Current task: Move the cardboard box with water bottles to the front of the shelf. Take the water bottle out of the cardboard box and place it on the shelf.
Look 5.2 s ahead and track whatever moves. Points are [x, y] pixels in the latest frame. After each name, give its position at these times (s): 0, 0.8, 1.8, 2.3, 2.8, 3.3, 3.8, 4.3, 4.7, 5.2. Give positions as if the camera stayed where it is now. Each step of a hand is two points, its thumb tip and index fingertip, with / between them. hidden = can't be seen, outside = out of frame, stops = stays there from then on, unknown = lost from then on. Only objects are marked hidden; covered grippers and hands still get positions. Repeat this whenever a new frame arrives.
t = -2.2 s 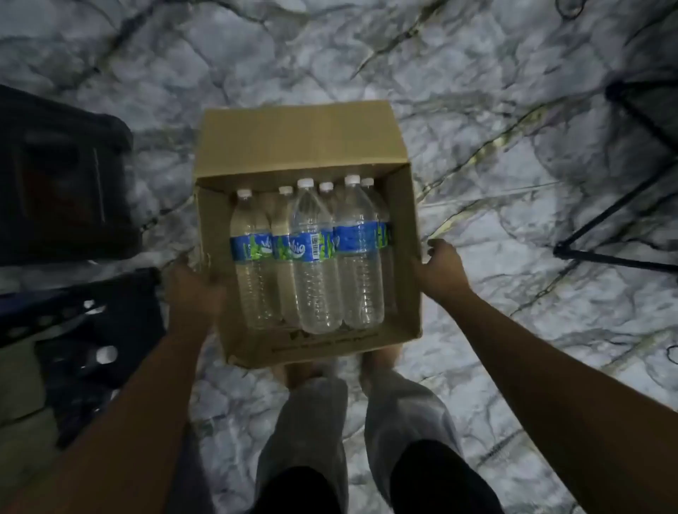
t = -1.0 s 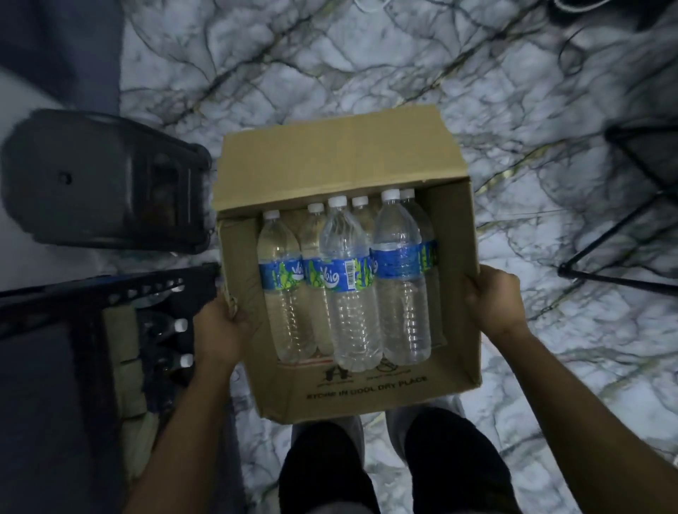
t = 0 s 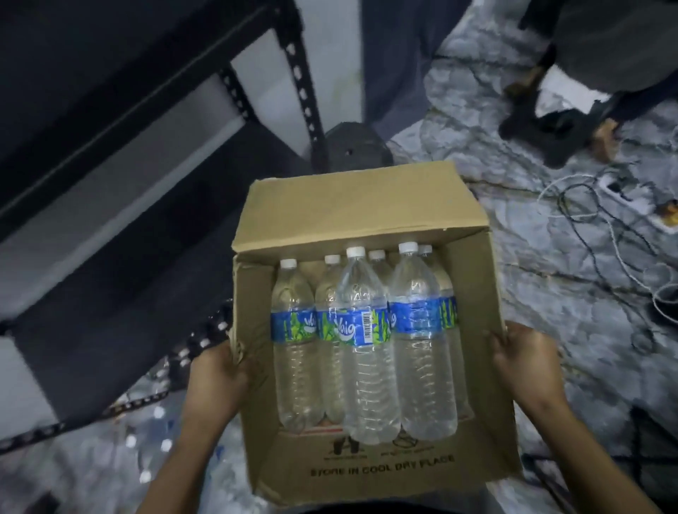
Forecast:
open cardboard box: [373, 339] [243, 434] [291, 367] [289, 366] [280, 369] stops
clear water bottle with blue label: [367, 344] [367, 344] [367, 344] [367, 344] [367, 344] [302, 372] [301, 374] [276, 397] [165, 430] outside
clear water bottle with blue label: [421, 341] [421, 341] [421, 341] [421, 341] [421, 341] [350, 337] [350, 339] [354, 342] [309, 317] [185, 222]
left hand: [243, 360]/[244, 367] outside [256, 414]/[260, 418] [273, 414]/[264, 415] [307, 408]/[291, 407] [314, 367]/[295, 378] [313, 378]/[303, 380] [290, 406]/[277, 398] [187, 449]/[172, 426] outside
right hand: [493, 335]/[499, 353] [330, 364]/[344, 374] [335, 334]/[343, 338] [339, 344]/[343, 340] [332, 377]/[339, 362] [310, 369]/[318, 357] [318, 367]/[321, 356] [306, 380]/[305, 362] [222, 416]/[229, 373] outside

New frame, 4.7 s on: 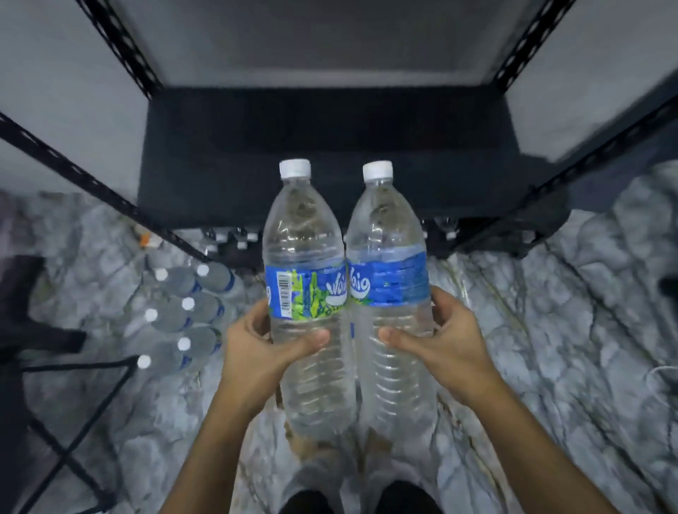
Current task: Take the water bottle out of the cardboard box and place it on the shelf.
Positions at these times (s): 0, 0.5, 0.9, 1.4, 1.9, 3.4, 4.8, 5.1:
right hand: [379, 337]/[397, 298] [538, 37]/outside unknown

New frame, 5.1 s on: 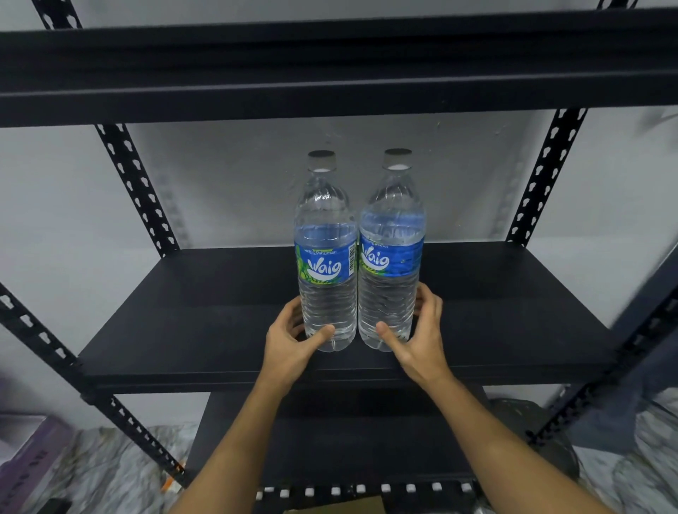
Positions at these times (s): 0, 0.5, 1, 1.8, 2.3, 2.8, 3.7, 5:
clear water bottle with blue label: [326, 259] [326, 258] [325, 258] [369, 256] [458, 229] [457, 196] stops
clear water bottle with blue label: [391, 258] [390, 256] [389, 256] [432, 255] [514, 231] [504, 195] stops
left hand: [335, 329]/[314, 300] [335, 329]/[314, 300] [332, 330]/[312, 302] [381, 327]/[363, 297] [464, 294]/[447, 271] [458, 252]/[445, 238] [445, 293]/[430, 275] outside
right hand: [373, 324]/[409, 284] [364, 330]/[404, 283] [379, 330]/[404, 285] [416, 324]/[437, 288] [491, 294]/[506, 266] [488, 248]/[496, 227] [489, 291]/[496, 276] outside

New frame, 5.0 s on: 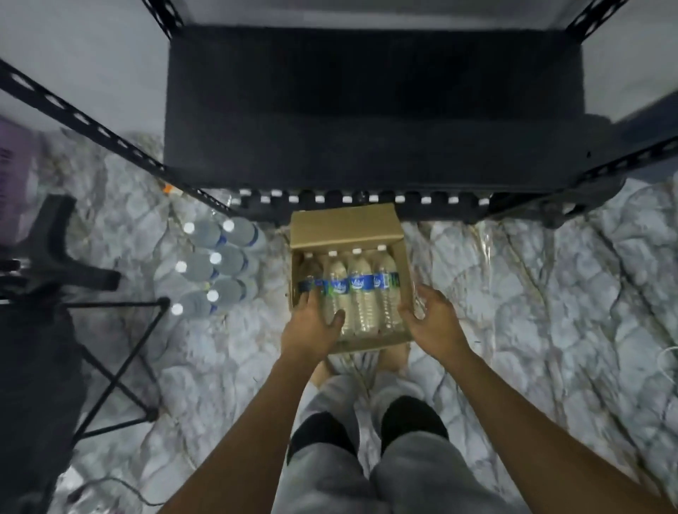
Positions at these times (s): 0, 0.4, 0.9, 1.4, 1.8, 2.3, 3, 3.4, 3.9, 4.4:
clear water bottle with blue label: [363, 291] [363, 291] [362, 289] [359, 288] [358, 295] [357, 301] [331, 286] [299, 270] hidden hidden
clear water bottle with blue label: [389, 287] [389, 287] [387, 288] [384, 287] [383, 294] [385, 297] [393, 277] [422, 255] outside hidden
left hand: [341, 312]/[324, 288] [363, 285]/[345, 271] [370, 267]/[362, 272] [365, 276]/[353, 266] [367, 297]/[350, 273] [364, 308]/[349, 287] [346, 297]/[321, 265] [330, 288]/[289, 210] [318, 142]/outside unknown
right hand: [400, 309]/[412, 292] [375, 278]/[390, 275] [371, 266]/[378, 266] [367, 274]/[382, 261] [371, 295]/[385, 278] [377, 299]/[385, 277] [385, 283]/[399, 253] [400, 262]/[434, 192] unknown

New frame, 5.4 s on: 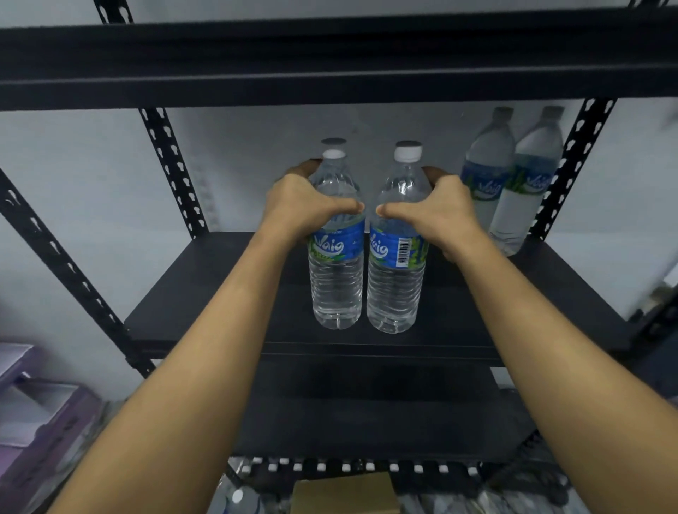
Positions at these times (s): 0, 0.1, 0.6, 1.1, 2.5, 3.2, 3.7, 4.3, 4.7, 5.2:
clear water bottle with blue label: [336, 242] [335, 241] [335, 239] [335, 238] [334, 236] [334, 235] [333, 234] [338, 232] [336, 215] [334, 182]
clear water bottle with blue label: [399, 244] [401, 243] [403, 240] [400, 239] [398, 235] [397, 234] [396, 233] [397, 231] [386, 214] [375, 179]
left hand: [364, 201]/[337, 171] [364, 201]/[332, 167] [349, 313]/[320, 276] [351, 314]/[325, 277] [349, 314]/[323, 278] [348, 313]/[323, 276] [347, 312]/[321, 276] [350, 310]/[322, 275] [347, 289]/[334, 261] [342, 247]/[331, 232]
right hand: [376, 208]/[399, 192] [378, 205]/[404, 190] [376, 313]/[415, 272] [370, 311]/[411, 272] [368, 304]/[422, 271] [380, 308]/[407, 273] [383, 307]/[408, 272] [383, 306]/[408, 272] [374, 285]/[393, 256] [368, 243]/[381, 227]

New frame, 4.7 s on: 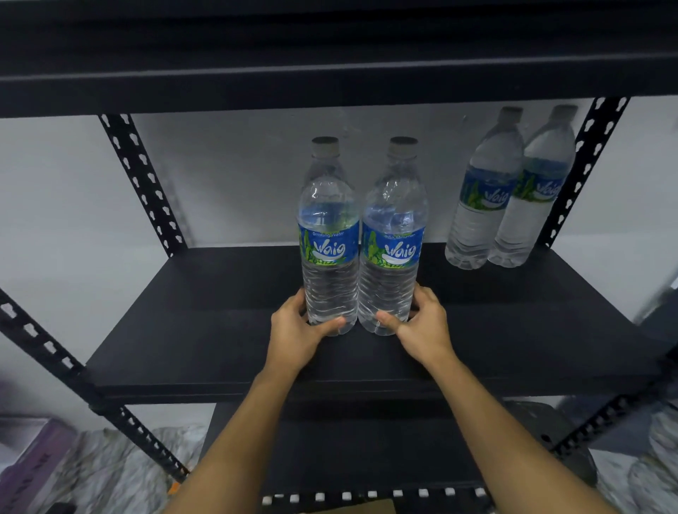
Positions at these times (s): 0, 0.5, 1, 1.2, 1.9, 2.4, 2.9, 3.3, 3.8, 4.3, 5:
clear water bottle with blue label: [329, 244] [325, 198] [325, 191] [326, 194] [324, 204] [324, 204] hidden hidden hidden hidden hidden
clear water bottle with blue label: [392, 244] [373, 195] [372, 190] [374, 193] [374, 204] [374, 204] hidden hidden hidden hidden hidden
left hand: [344, 322]/[328, 290] [336, 268]/[322, 250] [337, 262]/[321, 242] [342, 274]/[316, 255] [354, 380]/[337, 344] outside/[305, 508] outside outside outside outside outside
right hand: [375, 315]/[395, 280] [365, 262]/[379, 243] [361, 255]/[377, 236] [367, 270]/[386, 247] [380, 376]/[389, 347] [370, 511]/[384, 461] outside outside outside outside outside

